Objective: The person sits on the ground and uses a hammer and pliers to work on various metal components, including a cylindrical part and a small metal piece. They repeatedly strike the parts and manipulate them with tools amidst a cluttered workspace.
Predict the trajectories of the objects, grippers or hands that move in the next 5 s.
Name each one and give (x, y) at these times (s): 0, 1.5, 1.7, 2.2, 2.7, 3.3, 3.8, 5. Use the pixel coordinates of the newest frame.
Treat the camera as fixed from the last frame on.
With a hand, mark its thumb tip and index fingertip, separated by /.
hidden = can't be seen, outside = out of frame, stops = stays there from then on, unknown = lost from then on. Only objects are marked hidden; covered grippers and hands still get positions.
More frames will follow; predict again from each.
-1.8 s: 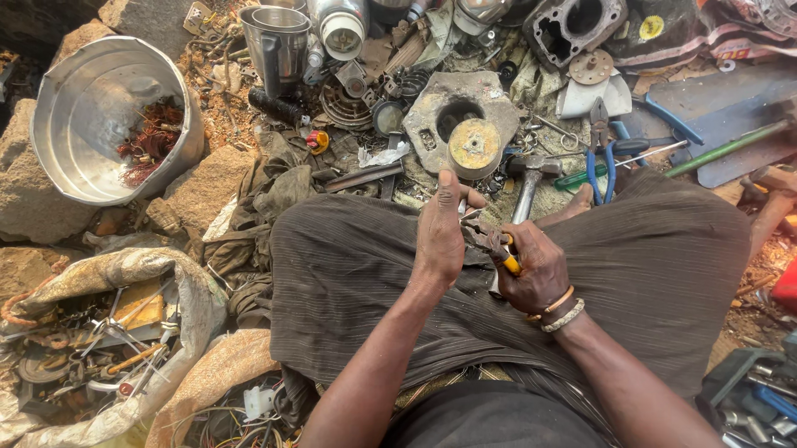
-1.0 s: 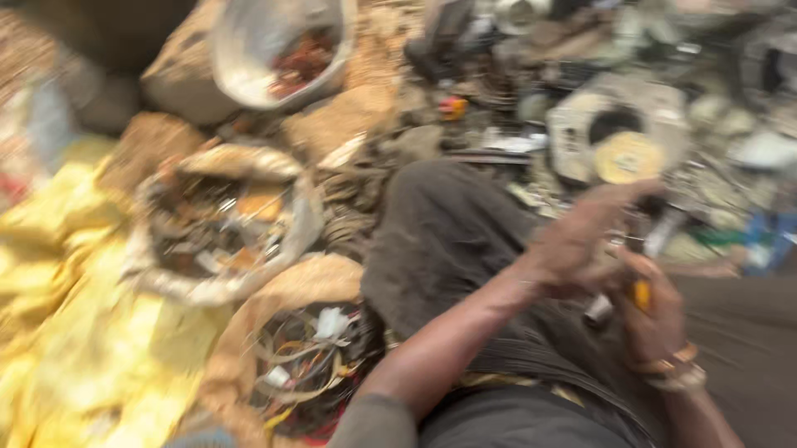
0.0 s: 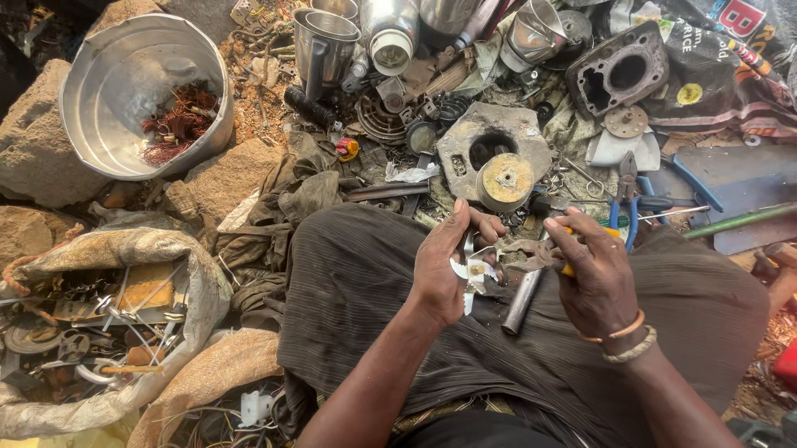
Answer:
yellow-handled pliers: (567, 251) (574, 250) (577, 254) (535, 250) (542, 269) (536, 265) (548, 251) (524, 288)
small metal piece with white plastic: (473, 270) hidden hidden (482, 222) (481, 224) (475, 220) (481, 220) (486, 250)
left hand: (453, 202)/(484, 234) (502, 159)/(522, 178) (511, 164)/(535, 181) (462, 193)/(492, 222) (467, 190)/(488, 217) (465, 191)/(485, 211) (455, 187)/(487, 225) (477, 217)/(482, 238)
right hand: (558, 256)/(549, 224) (531, 232)/(527, 216) (523, 244)/(527, 221) (552, 266)/(544, 221) (538, 283)/(531, 250) (534, 280)/(527, 254) (559, 263)/(540, 219) (531, 301)/(539, 281)

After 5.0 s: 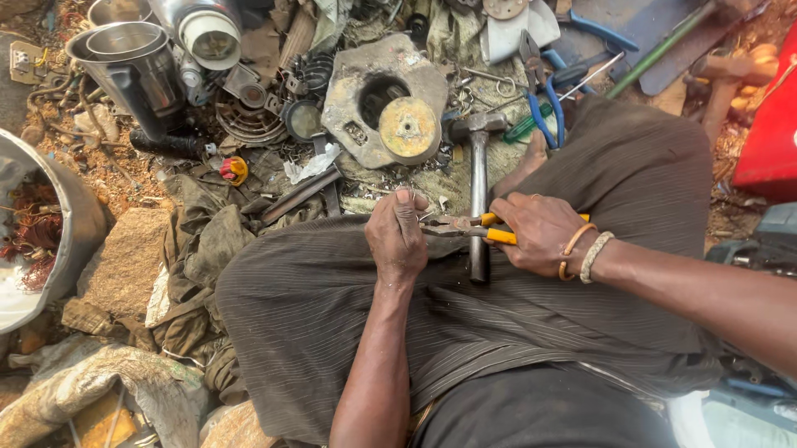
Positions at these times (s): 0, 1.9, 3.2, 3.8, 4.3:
yellow-handled pliers: (488, 229) hidden (514, 122) (532, 96) (532, 96)
right hand: (500, 242)/(500, 217) (472, 113)/(479, 110) (513, 132)/(520, 85) (460, 88)/(478, 81) (485, 75)/(489, 75)

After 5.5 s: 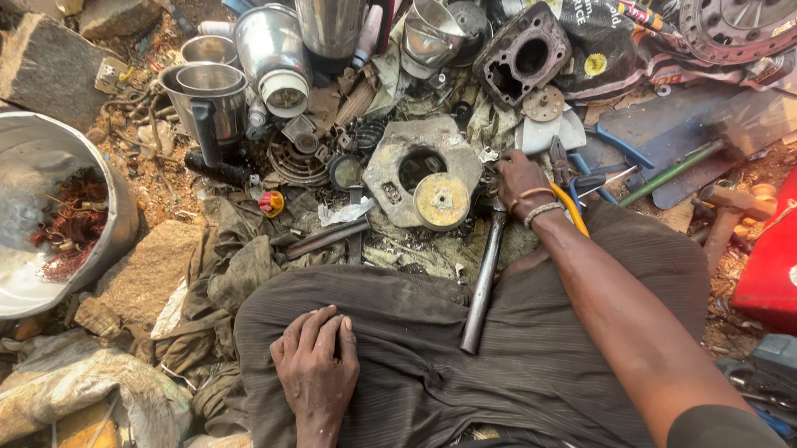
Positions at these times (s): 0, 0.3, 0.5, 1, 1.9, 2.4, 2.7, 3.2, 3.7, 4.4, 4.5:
bunch of small metal scraps: (522, 150) (527, 148) (519, 154) (512, 161) (501, 168) (496, 168) (489, 179) (531, 159) (487, 159) hidden hidden
right hand: (500, 182)/(501, 172) (524, 151)/(526, 141) (529, 147)/(529, 141) (518, 151)/(512, 147) (494, 154)/(493, 154) (488, 150)/(483, 153) (481, 158)/(482, 160) (529, 128)/(517, 137) (483, 161)/(482, 151) (488, 144)/(488, 136) (488, 146)/(489, 137)

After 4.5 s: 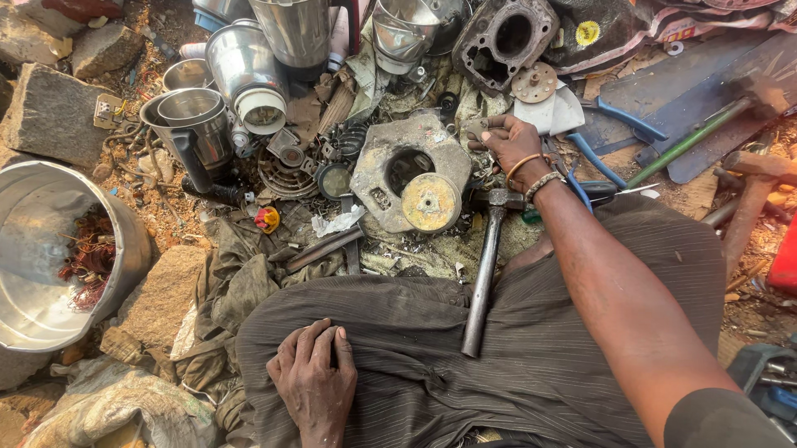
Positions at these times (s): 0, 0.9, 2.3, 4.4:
left hand: (340, 333)/(332, 333) (353, 322)/(353, 326) (350, 328)/(344, 319) (293, 296)/(259, 301)
right hand: (483, 133)/(484, 122) (308, 262)/(289, 233) (320, 348)/(301, 294) (541, 192)/(548, 170)

